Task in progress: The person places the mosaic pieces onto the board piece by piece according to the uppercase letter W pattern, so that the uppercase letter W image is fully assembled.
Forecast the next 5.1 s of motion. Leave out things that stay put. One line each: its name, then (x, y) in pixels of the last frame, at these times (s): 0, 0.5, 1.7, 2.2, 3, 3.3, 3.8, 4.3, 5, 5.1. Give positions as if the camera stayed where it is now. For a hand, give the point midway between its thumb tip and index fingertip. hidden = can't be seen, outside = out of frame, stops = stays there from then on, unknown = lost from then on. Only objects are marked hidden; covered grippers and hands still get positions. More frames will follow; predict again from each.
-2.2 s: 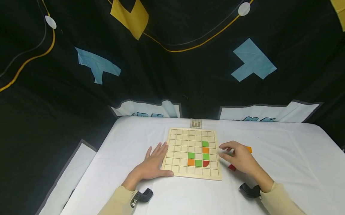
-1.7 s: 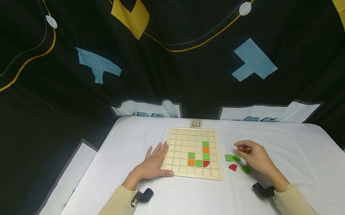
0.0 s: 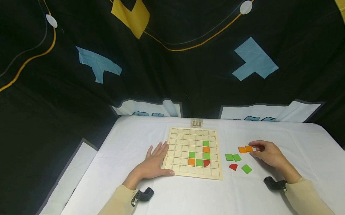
orange square tile: (249, 149) (249, 149) (246, 144) (239, 144) (221, 144) (215, 144) (208, 143) (202, 142) (196, 146) (195, 146)
right hand: (245, 148) (245, 149) (242, 145) (235, 145) (217, 145) (210, 145) (203, 144) (198, 143) (191, 146) (190, 146)

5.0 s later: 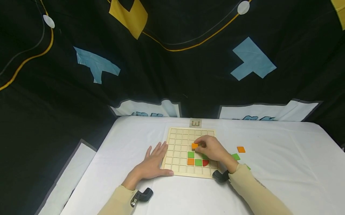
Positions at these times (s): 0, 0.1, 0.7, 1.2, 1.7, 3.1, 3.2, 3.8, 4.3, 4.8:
right hand: (190, 146) (189, 146) (188, 147) (187, 147) (187, 147) (221, 148) (223, 149) (235, 160) (240, 166) (241, 168)

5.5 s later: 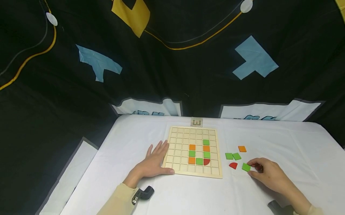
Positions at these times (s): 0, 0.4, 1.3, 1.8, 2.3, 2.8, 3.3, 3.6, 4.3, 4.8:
green square tile: (246, 167) (246, 166) (237, 162) (226, 161) (215, 159) (206, 157) (198, 156) (193, 155) (186, 158) (185, 159)
right hand: (243, 168) (243, 167) (233, 163) (223, 161) (212, 160) (202, 158) (194, 156) (190, 156) (184, 158) (183, 158)

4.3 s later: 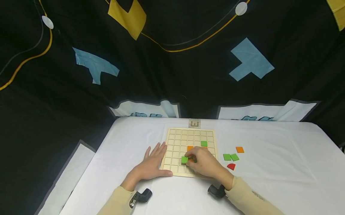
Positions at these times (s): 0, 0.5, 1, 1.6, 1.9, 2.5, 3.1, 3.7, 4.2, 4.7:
right hand: (182, 159) (181, 160) (179, 161) (180, 161) (183, 160) (199, 158) (215, 161) (224, 166) stops

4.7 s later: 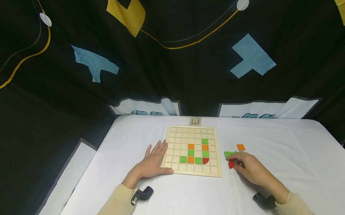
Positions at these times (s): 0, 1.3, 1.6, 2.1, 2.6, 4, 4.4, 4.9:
red quarter-circle tile: (231, 164) (223, 160) (216, 157) (206, 156) (195, 158) (177, 157) stops
right hand: (225, 162) (219, 160) (212, 159) (201, 158) (191, 159) (173, 158) stops

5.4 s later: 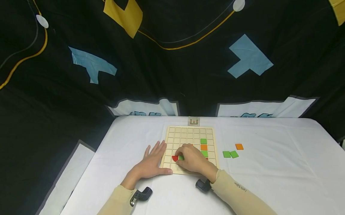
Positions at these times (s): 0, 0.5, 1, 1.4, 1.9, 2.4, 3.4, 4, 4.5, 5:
green square tile: (234, 154) (234, 154) (234, 154) (234, 154) (234, 154) (234, 154) (234, 154) (235, 155) (233, 153) (225, 150)
right hand: (172, 158) (176, 156) (191, 152) (205, 151) (219, 152) (227, 153) (229, 154) (230, 155) (229, 152) (221, 150)

